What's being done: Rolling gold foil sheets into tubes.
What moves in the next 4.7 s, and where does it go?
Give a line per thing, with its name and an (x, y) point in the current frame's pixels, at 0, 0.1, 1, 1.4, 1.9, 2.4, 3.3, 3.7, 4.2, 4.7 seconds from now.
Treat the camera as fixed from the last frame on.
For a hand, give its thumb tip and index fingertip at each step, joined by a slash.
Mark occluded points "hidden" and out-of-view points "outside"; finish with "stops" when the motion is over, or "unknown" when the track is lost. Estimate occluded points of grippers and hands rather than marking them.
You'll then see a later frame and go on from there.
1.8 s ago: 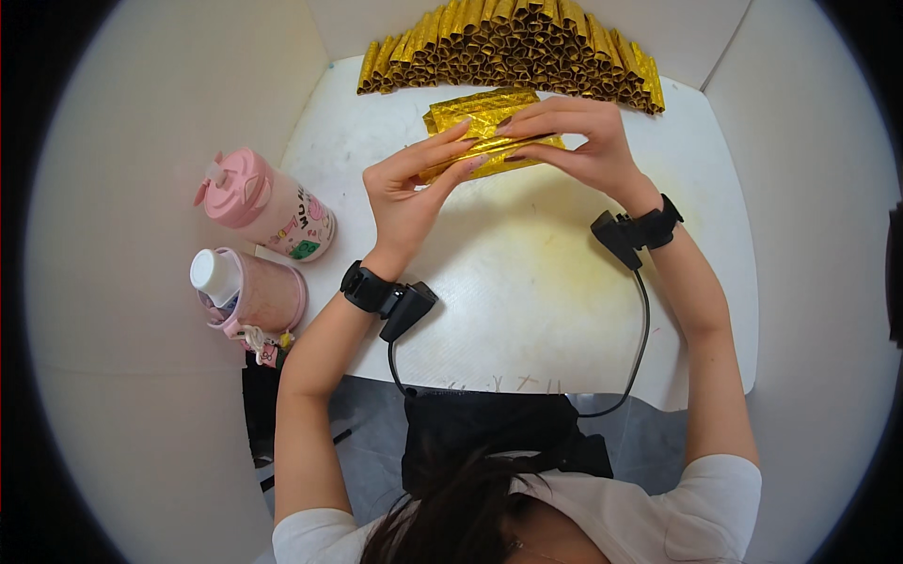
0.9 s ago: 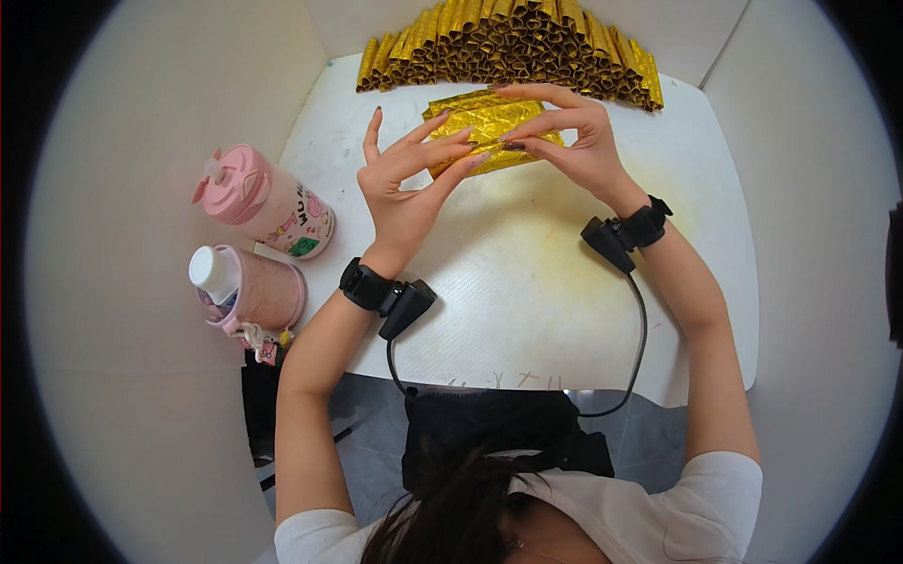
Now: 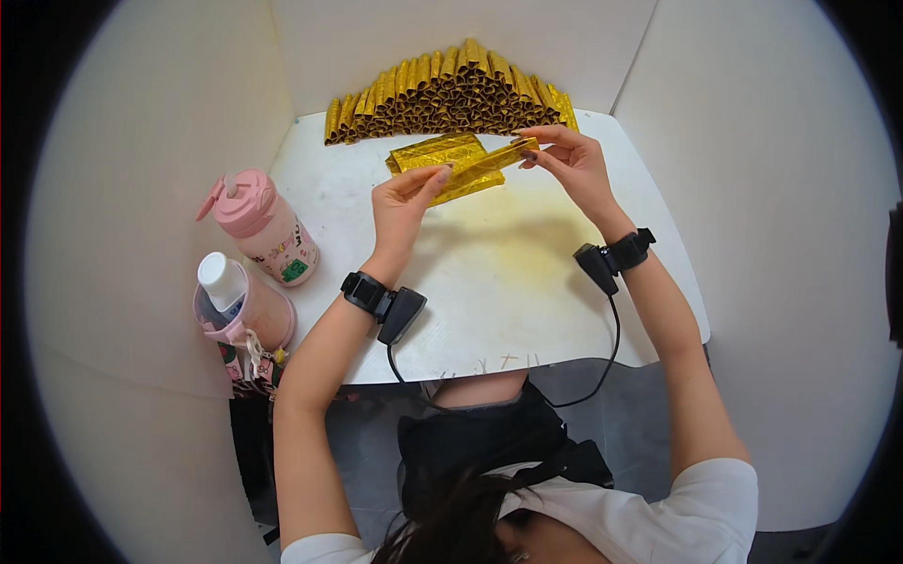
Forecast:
gold foil sheet rolled into a tube: (483, 165) (475, 179) (454, 211) (433, 198) outside (533, 81) hidden hidden hidden hidden
gold foil sheet with tan paper backing: (440, 155) (440, 155) (440, 155) (440, 155) (440, 155) (440, 155) (440, 155) (450, 161) (460, 160) (468, 168)
left hand: (449, 179)/(446, 166) (462, 189)/(455, 166) (477, 223)/(472, 218) (463, 203)/(460, 215) (465, 191)/(455, 185) (464, 193)/(464, 188) (438, 191)/(446, 191) (430, 194)/(438, 195) (437, 201)/(444, 203) (447, 209)/(451, 210)
right hand: (529, 153)/(522, 126) (518, 170)/(513, 145) (459, 215)/(463, 192) (448, 191)/(451, 175) outside (540, 78)/(549, 81) (477, 213)/(437, 182) (481, 196)/(459, 174) (473, 184)/(460, 177) (477, 175)/(466, 179)

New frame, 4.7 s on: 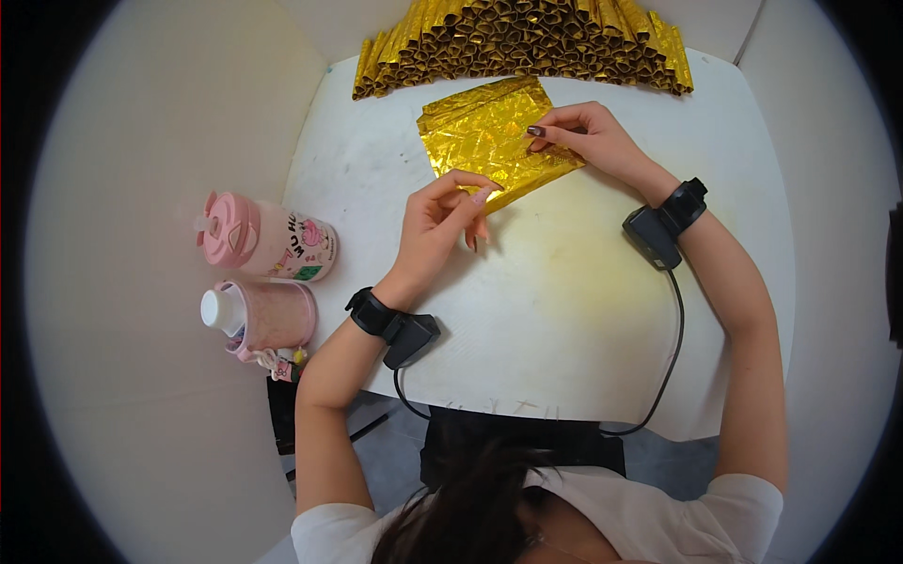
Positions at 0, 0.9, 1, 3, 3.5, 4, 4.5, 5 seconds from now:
gold foil sheet with tan paper backing: (497, 155) (491, 157) (448, 133) (490, 147) (489, 151) (497, 137) (519, 151) (475, 105)
left hand: (484, 195)/(494, 192) outside/(762, 467) outside/(748, 486) unknown
right hand: (542, 133)/(530, 134) (545, 136)/(537, 141) (547, 136)/(538, 141) (541, 141)/(534, 145) (536, 183)/(513, 141) (545, 133)/(528, 118) (543, 141)/(524, 119) (581, 96)/(559, 71)

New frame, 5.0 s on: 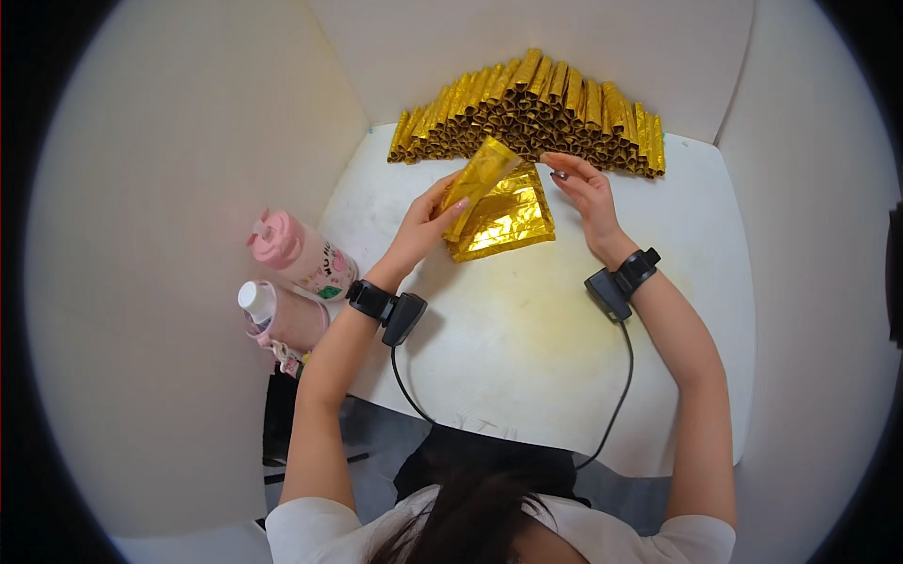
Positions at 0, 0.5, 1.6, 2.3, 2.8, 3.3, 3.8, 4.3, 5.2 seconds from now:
gold foil sheet with tan paper backing: (480, 180) (498, 216) (513, 253) (514, 243) (516, 258) (519, 262) (519, 255) stops
left hand: (468, 202)/(471, 179) (461, 211)/(484, 202) (495, 233)/(500, 223) (490, 223)/(491, 216) (488, 221)/(495, 214) (495, 234)/(499, 218) (499, 243)/(506, 223) (512, 258)/(517, 241) (511, 254)/(514, 231)
right hand: (566, 178)/(551, 157) (550, 171)/(544, 150) (531, 221)/(538, 202) (542, 211)/(542, 198) (546, 208)/(543, 210) (542, 227)/(529, 212) (547, 235)/(545, 227) (544, 233)/(536, 216) (539, 223)/(539, 217)

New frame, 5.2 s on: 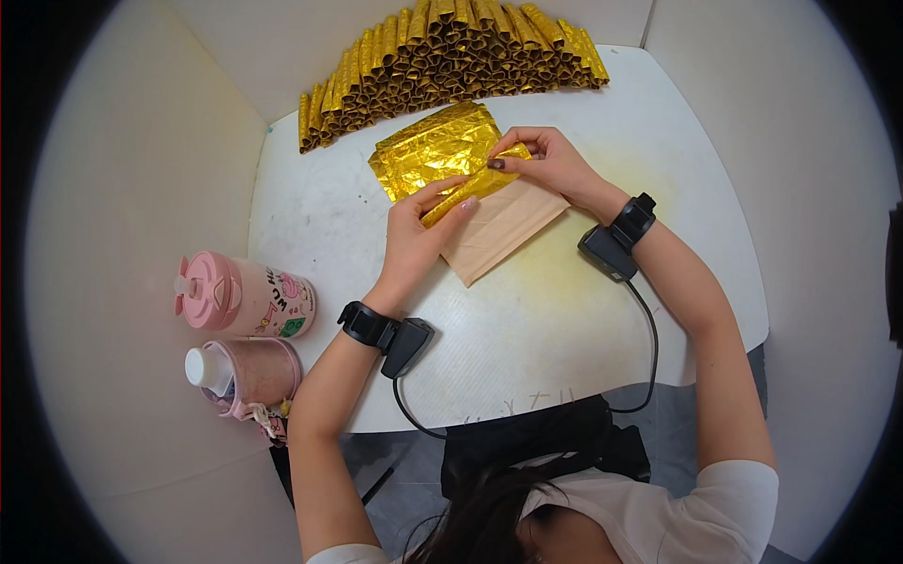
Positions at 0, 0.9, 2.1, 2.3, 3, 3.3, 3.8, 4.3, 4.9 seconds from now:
gold foil sheet with tan paper backing: (491, 209) (481, 199) (484, 192) (479, 192) (486, 193) (481, 227) (472, 232) (471, 240) (479, 250)
left hand: (475, 209)/(468, 182) (447, 188)/(455, 192) (462, 202)/(468, 201) (480, 221)/(466, 206) (464, 211)/(481, 201) (445, 195)/(467, 183) (439, 193)/(442, 169) (437, 191)/(440, 174) (437, 196)/(445, 186)
right hand: (495, 164)/(491, 159) (515, 159)/(492, 123) (505, 160)/(501, 151) (502, 160)/(514, 141) (513, 140)/(526, 127) (493, 171)/(505, 152) (496, 180)/(482, 161) (497, 177)/(484, 178) (497, 179)/(481, 178)

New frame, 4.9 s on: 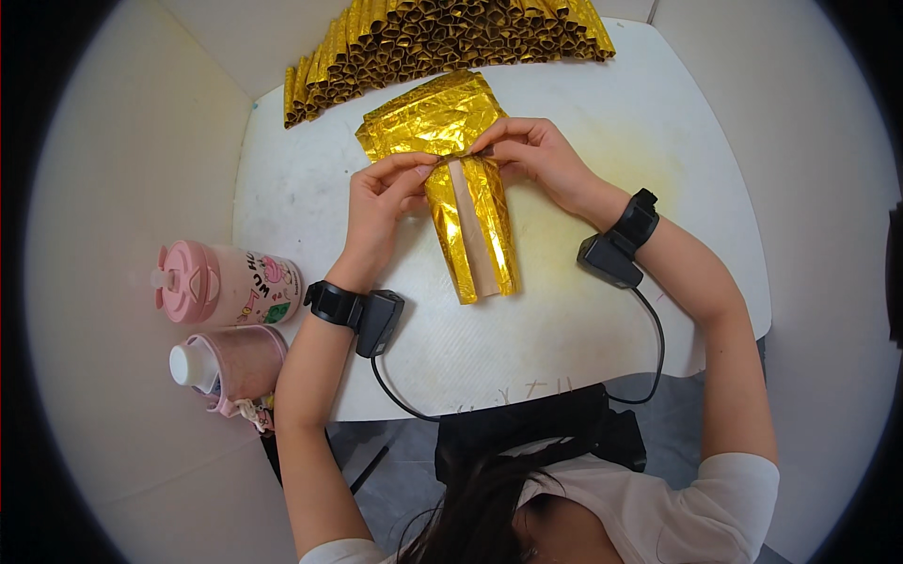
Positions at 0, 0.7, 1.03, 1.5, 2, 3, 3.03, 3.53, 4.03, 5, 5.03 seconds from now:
gold foil sheet with tan paper backing: (471, 228) (476, 229) (483, 234) (489, 255) (490, 226) (457, 127) (454, 125) (457, 124) (464, 123) (493, 140) (494, 141)
left hand: (425, 170)/(434, 160) (432, 173)/(437, 162) (441, 187)/(446, 160) (444, 219)/(462, 195) (438, 201)/(449, 175) (419, 162)/(402, 125) (418, 160)/(400, 124) (427, 168)/(405, 129) (452, 184)/(430, 138) (459, 180)/(462, 151) (458, 180)/(462, 152)
right hand: (492, 153)/(475, 151) (485, 160)/(472, 161) (485, 164)/(484, 152) (493, 186)/(471, 186) (555, 295)/(511, 291) (526, 133)/(550, 64) (518, 133)/(550, 62) (491, 98)/(481, 96) (506, 87)/(502, 52) (518, 86)/(513, 72) (517, 86)/(511, 71)

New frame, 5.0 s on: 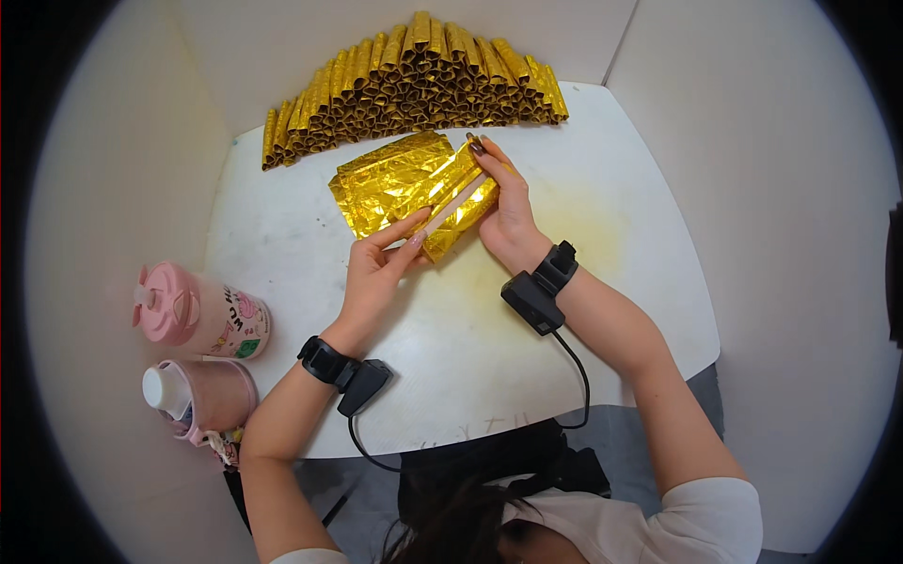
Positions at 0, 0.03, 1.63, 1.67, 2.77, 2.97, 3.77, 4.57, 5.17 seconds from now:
gold foil sheet with tan paper backing: (454, 202) (454, 202) (438, 182) (438, 183) (449, 193) (448, 194) (445, 195) (441, 193) (439, 192)
left hand: (423, 236)/(426, 210) (422, 236)/(426, 211) (404, 226)/(401, 198) (404, 226)/(401, 198) (419, 238)/(419, 211) (418, 238)/(418, 212) (416, 238)/(416, 209) (415, 236)/(410, 203) (413, 232)/(404, 197)
right hand: (479, 154)/(475, 140) (478, 154)/(474, 139) (480, 159)/(477, 133) (481, 160)/(475, 133) (481, 151)/(471, 131) (480, 149)/(463, 132) (473, 148)/(465, 141) (472, 156)/(455, 137) (471, 157)/(469, 137)

